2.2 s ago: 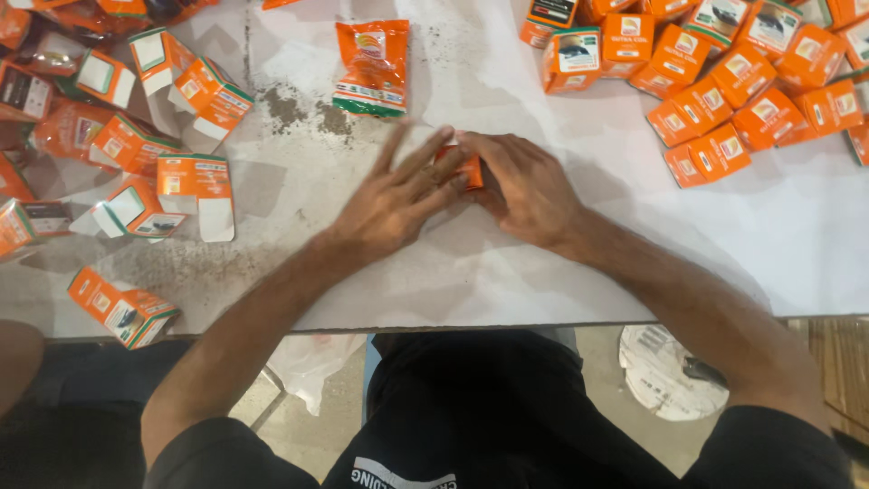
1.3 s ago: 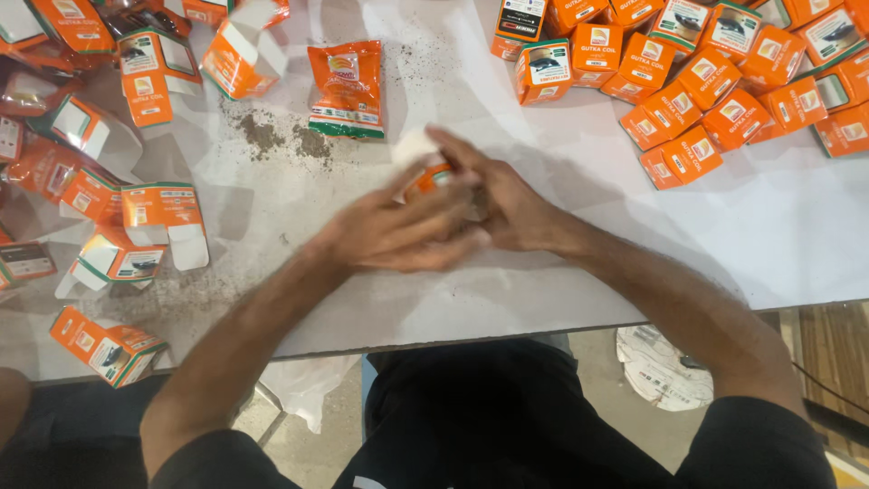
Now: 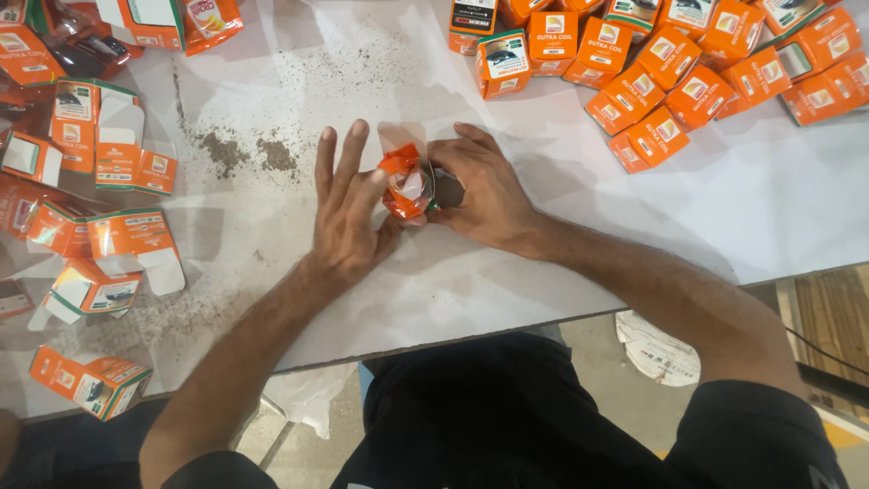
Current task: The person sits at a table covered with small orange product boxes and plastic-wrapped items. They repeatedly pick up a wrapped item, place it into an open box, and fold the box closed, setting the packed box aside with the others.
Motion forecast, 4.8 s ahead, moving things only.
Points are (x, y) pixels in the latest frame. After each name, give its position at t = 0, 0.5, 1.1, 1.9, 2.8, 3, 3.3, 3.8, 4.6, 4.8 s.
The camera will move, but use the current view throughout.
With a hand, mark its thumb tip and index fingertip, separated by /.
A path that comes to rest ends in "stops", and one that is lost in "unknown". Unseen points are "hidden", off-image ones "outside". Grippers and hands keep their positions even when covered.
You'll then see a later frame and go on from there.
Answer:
small orange box: (432, 183) (411, 174) (404, 168) (417, 181) (480, 45) (533, 23) (545, 20) stops
small orange box: hidden hidden hidden hidden hidden hidden (295, 48) (414, 138) (426, 163) (433, 171)
orange plastic packet: hidden hidden hidden hidden hidden hidden hidden outside (418, 173) (422, 167)
left hand: (427, 210)/(397, 173) (410, 170)/(404, 154) (383, 178)/(406, 161) (425, 209)/(413, 175) (339, 124)/(322, 92) (223, 49)/(127, 6) (310, 52)/(289, 1) (290, 4)/outside (434, 183)/(417, 155) (415, 167)/(395, 157)
right hand: (421, 219)/(423, 153) (422, 213)/(427, 150) (429, 206)/(414, 165) (433, 202)/(439, 158) (485, 76)/(495, 5) (532, 62)/outside (425, 137)/(443, 47) (418, 174)/(413, 113) (428, 202)/(422, 147) (423, 204)/(420, 147)

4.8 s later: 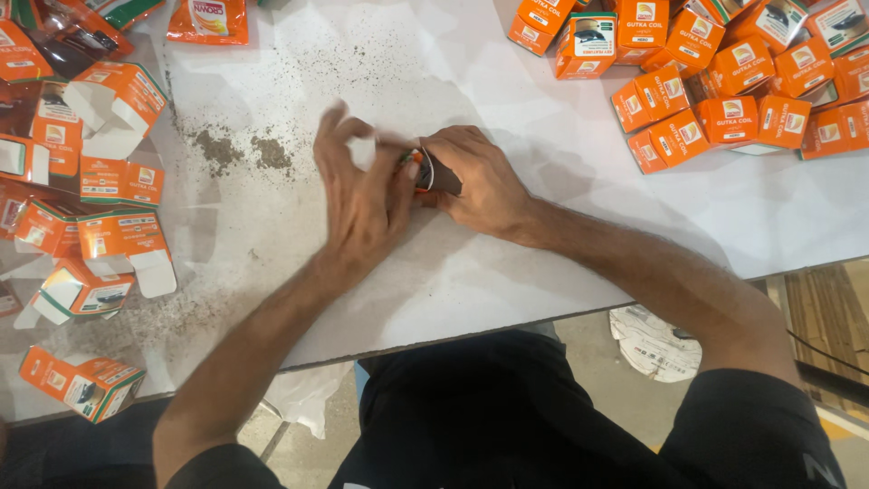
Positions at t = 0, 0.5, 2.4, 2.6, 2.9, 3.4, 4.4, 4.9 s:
small orange box: (426, 170) (398, 161) hidden hidden hidden hidden hidden hidden
orange plastic packet: (415, 166) (395, 155) hidden hidden hidden hidden hidden hidden
small orange box: hidden hidden (407, 136) (408, 144) (417, 155) (417, 157) (396, 152) (403, 154)
orange plastic packet: (208, 19) (208, 19) hidden hidden (330, 167) (400, 161) (395, 160) hidden
left hand: (408, 165)/(388, 155) (387, 162)/(398, 154) unknown
right hand: (417, 203)/(414, 145) (418, 196)/(410, 158) (415, 175)/(415, 111) (413, 184)/(415, 121) (417, 195)/(416, 144) (418, 195)/(415, 136) (414, 185)/(414, 161) (421, 184)/(434, 145)

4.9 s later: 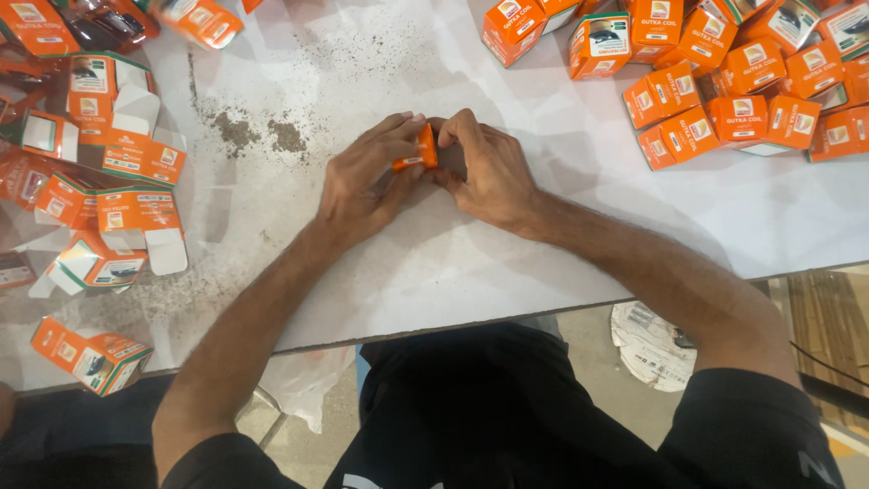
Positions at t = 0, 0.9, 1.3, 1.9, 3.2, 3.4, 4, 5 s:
small orange box: (418, 147) (412, 149) (454, 15) (461, 10) stops
small orange box: (201, 19) (201, 19) (209, 83) (407, 120) (400, 143) (396, 142) (400, 149) (427, 114)
orange plastic packet: hidden hidden hidden (318, 12) (398, 140) (394, 140) (400, 152) hidden
left hand: (419, 171)/(414, 149) (426, 193)/(419, 160) (202, 107)/(186, 69) (310, 28)/outside (404, 146)/(405, 129) (406, 144)/(404, 122) (400, 142)/(400, 139) (347, 136)/(322, 95)
right hand: (434, 176)/(449, 137) (418, 187)/(408, 114) (439, 114)/(447, 35) (434, 166)/(426, 93) (417, 187)/(426, 131) (420, 186)/(423, 129) (424, 180)/(419, 156) (436, 139)/(432, 79)

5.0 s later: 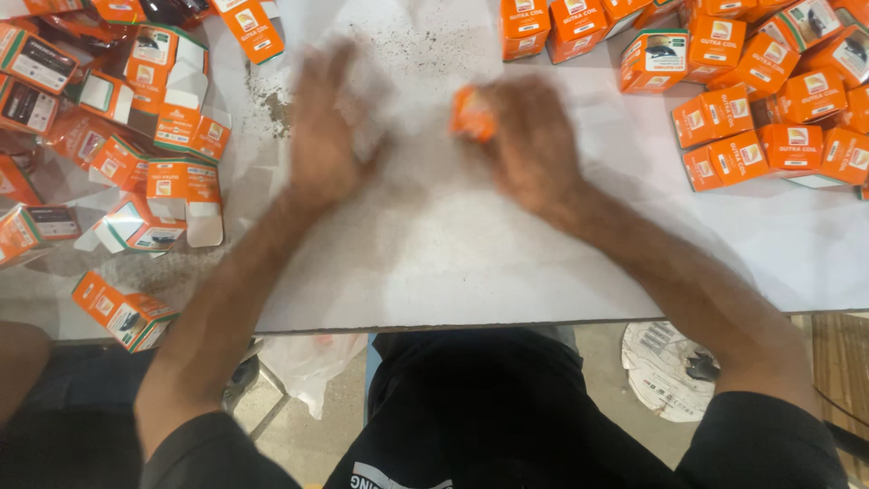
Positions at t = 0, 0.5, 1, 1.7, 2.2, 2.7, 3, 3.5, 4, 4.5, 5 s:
small orange box: (472, 114) (573, 69) stops
small orange box: (250, 27) (487, 111) (470, 138) (469, 146) (466, 155) (451, 144) (452, 147) (457, 151) (495, 106) (558, 42) (558, 42)
small orange box: (122, 311) (122, 311) (122, 311) (122, 311) (122, 311) (122, 311) (122, 311) (122, 311) (122, 311) (441, 152) (466, 150)
orange plastic packet: hidden hidden hidden (378, 66) (378, 66) (378, 66) (378, 66) (378, 66) (378, 66) (378, 66) (394, 128)
left hand: (388, 129)/(370, 86) (454, 74)/(453, 65) unknown
right hand: (476, 139)/(482, 80) (479, 138)/(481, 80) (459, 182)/(467, 124) (459, 193)/(456, 133) (450, 193)/(462, 133) (456, 186)/(447, 138) (456, 183)/(447, 143) (459, 182)/(480, 143) (499, 134)/(495, 88) (455, 195)/(450, 129) (464, 195)/(474, 141)

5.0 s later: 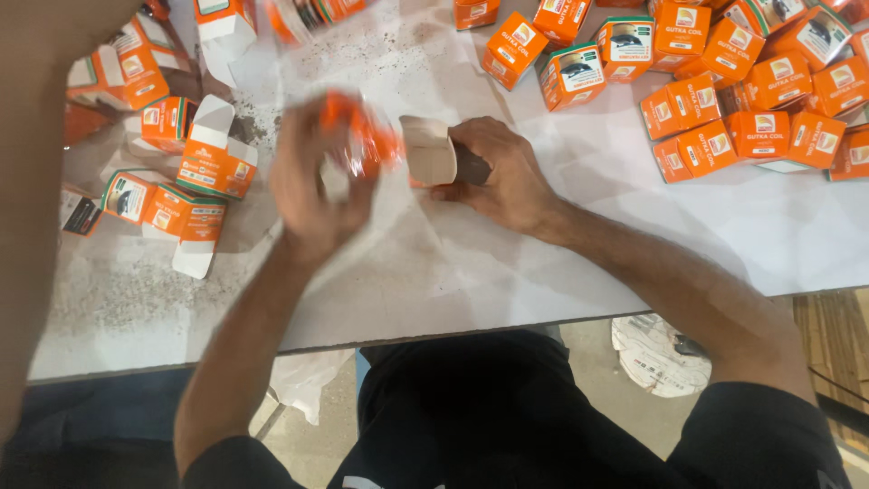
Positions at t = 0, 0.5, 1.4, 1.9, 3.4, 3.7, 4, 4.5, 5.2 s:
small orange box: (437, 152) (446, 167) (414, 160) (425, 171) (506, 71) stops
orange plastic packet: (358, 136) (428, 162) (414, 165) hidden hidden hidden hidden hidden hidden
small orange box: (216, 158) (216, 158) (216, 158) (216, 158) (461, 107) (439, 129) (437, 154) (435, 151) (422, 148)
orange plastic packet: hidden hidden hidden hidden hidden (391, 17) (355, 101) (429, 159) (423, 151)
left hand: (375, 150)/(355, 117) (433, 175)/(429, 159) (394, 162)/(411, 158) (426, 196)/(429, 159) unknown
right hand: (440, 196)/(446, 141) (435, 200)/(437, 146) (440, 197)/(426, 153) (440, 196)/(449, 160) (449, 144)/(476, 79) (446, 164)/(453, 103) (434, 195)/(444, 139) (439, 192)/(443, 141) (440, 179)/(437, 132)

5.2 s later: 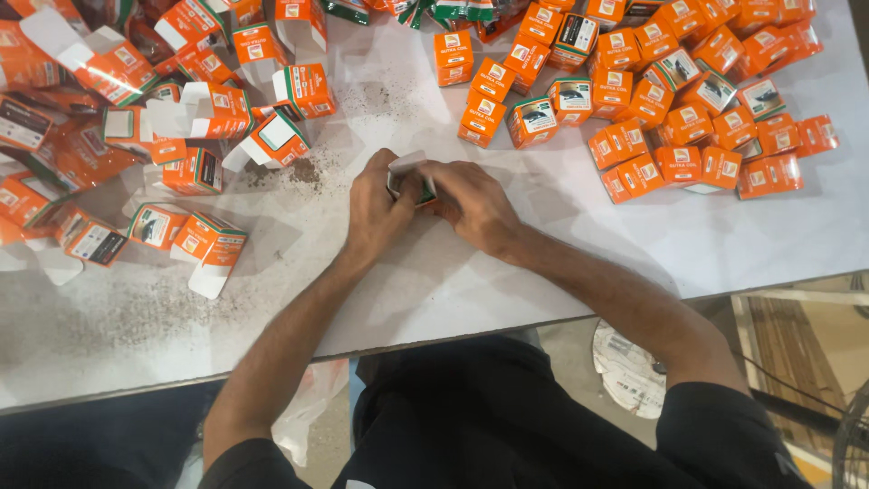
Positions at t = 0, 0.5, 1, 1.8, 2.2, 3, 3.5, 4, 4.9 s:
small orange box: (481, 120) (481, 120) (481, 120) (481, 120) (464, 109) (512, 101) stops
small orange box: (413, 182) (408, 187) (387, 189) (428, 189) (464, 170) (544, 127) stops
small orange box: hidden hidden hidden hidden hidden (434, 178) (447, 180) (454, 185) (420, 174)
orange plastic packet: hidden hidden hidden hidden hidden (385, 4) (399, 159) (442, 169) (425, 178)
left hand: (415, 176)/(402, 174) (408, 187)/(403, 181) (374, 198)/(379, 177) (429, 233)/(419, 212) (293, 179)/(250, 136) (396, 56)/outside (403, 171)/(401, 140) (438, 205)/(441, 194) (420, 183)/(428, 164)
right hand: (428, 208)/(425, 168) (418, 209)/(422, 188) (400, 220)/(401, 197) (437, 218)/(438, 162) (459, 131)/(472, 74) (431, 210)/(442, 158) (438, 213)/(446, 166) (446, 208)/(450, 165) (439, 209)/(439, 167)

